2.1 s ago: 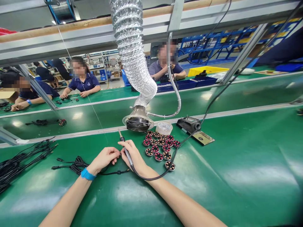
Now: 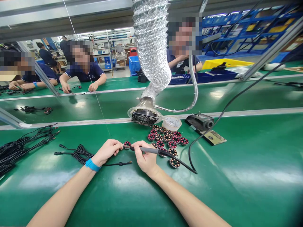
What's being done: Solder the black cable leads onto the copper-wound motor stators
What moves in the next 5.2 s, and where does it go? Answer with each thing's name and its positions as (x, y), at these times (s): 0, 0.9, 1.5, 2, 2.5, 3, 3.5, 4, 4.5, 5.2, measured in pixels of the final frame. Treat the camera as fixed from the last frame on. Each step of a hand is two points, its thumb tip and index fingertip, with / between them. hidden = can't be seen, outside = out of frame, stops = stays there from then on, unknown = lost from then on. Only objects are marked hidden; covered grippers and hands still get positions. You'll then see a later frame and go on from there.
grey soldering iron: (147, 150) (143, 147) (133, 148) (136, 148) (137, 146) (137, 146) (137, 149) (136, 146) (136, 149) (135, 148)
red copper-wound stator: (127, 146) (127, 146) (128, 145) (130, 140) (130, 141) (129, 141) (130, 144) (131, 141) (130, 144) (131, 144)
thin black cable with stator: hidden (77, 111) (77, 111) (77, 111) (77, 111) (77, 111) (52, 112) (61, 111) (87, 123) (92, 129)
thin solder wire: (100, 107) (100, 107) (100, 107) (104, 104) (95, 107) (97, 107) (112, 106) stops
left hand: (124, 145)/(123, 150) (124, 145)/(123, 150) (124, 145)/(123, 149) (125, 142)/(124, 146) (123, 140)/(120, 144) (124, 142)/(123, 143) (72, 117)/(71, 114) (78, 111)/(78, 112) (119, 128)/(119, 128) (93, 128)/(91, 130)
right hand: (136, 144)/(132, 148) (135, 140)/(131, 140) (128, 149)/(125, 135) (132, 143)/(127, 134) (130, 144)/(129, 132) (130, 144)/(129, 132) (129, 144)/(129, 134) (130, 143)/(128, 133) (130, 145)/(127, 135) (131, 145)/(126, 136)

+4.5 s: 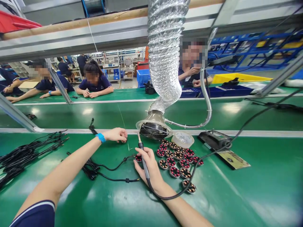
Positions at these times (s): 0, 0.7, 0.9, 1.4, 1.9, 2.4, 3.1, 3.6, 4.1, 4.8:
thin black cable with stator: (98, 133) (100, 138) (100, 139) (103, 139) stops
left hand: (127, 140)/(127, 139) (101, 137)/(99, 139) (100, 140)/(98, 143) (137, 158)/(134, 163) (138, 156)/(133, 161) (138, 158)/(134, 160) (138, 158)/(132, 162) (137, 157)/(133, 160) (137, 158)/(132, 161) (134, 154)/(131, 159)

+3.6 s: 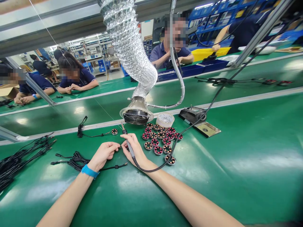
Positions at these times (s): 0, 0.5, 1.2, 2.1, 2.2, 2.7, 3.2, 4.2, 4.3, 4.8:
thin black cable with stator: (87, 135) (87, 135) (87, 135) (87, 135) (87, 135) (87, 135) (85, 131) (89, 141) stops
left hand: (121, 145)/(119, 149) (122, 146)/(118, 150) (118, 143)/(117, 148) (121, 145)/(119, 150) (121, 145)/(119, 150) (122, 146)/(121, 150) (114, 134)/(114, 133) (115, 148)/(116, 149) (115, 146)/(116, 148) (116, 145)/(115, 150)
right hand: (125, 146)/(120, 136) (125, 148)/(118, 138) (125, 148)/(119, 138) (125, 148)/(119, 138) (123, 150)/(117, 139) (123, 149)/(118, 140) (127, 144)/(123, 136) (120, 143)/(114, 137) stops

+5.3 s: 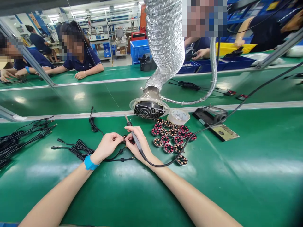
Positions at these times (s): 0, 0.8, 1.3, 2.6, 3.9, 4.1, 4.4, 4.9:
grey soldering iron: (135, 138) (134, 138) (134, 138) (133, 139) (136, 137) (133, 137) (133, 136) (151, 132)
right hand: (129, 139)/(124, 129) (128, 139)/(124, 128) (128, 138)/(125, 128) (128, 138)/(125, 127) (130, 136)/(125, 127) (129, 139)/(122, 126) (130, 138)/(123, 125) (139, 127)/(134, 129)

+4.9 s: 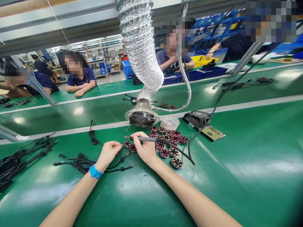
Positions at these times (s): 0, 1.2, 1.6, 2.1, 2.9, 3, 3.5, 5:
right hand: (134, 135)/(130, 138) (133, 140)/(130, 144) (133, 139)/(130, 144) (133, 140)/(129, 144) (135, 138)/(131, 142) stops

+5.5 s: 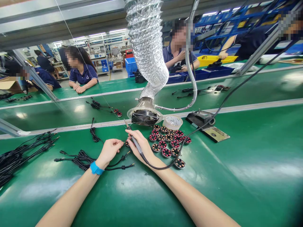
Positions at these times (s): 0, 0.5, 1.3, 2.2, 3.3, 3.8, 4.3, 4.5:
grey soldering iron: (136, 143) (133, 145) (132, 143) (132, 144) (151, 148) (150, 146) (147, 146) (153, 145)
thin black cable with stator: (97, 139) (96, 139) (96, 139) (98, 139) hidden (119, 103) (89, 114) (87, 115)
left hand: (125, 142)/(124, 145) (125, 142)/(123, 145) (123, 143)/(121, 143) (125, 148)/(124, 142) unknown
right hand: (130, 140)/(125, 132) (130, 146)/(122, 132) (131, 143)/(123, 135) (128, 145)/(123, 133) (148, 140)/(140, 130) (147, 141)/(141, 130) (143, 139)/(136, 133) (146, 135)/(141, 130)

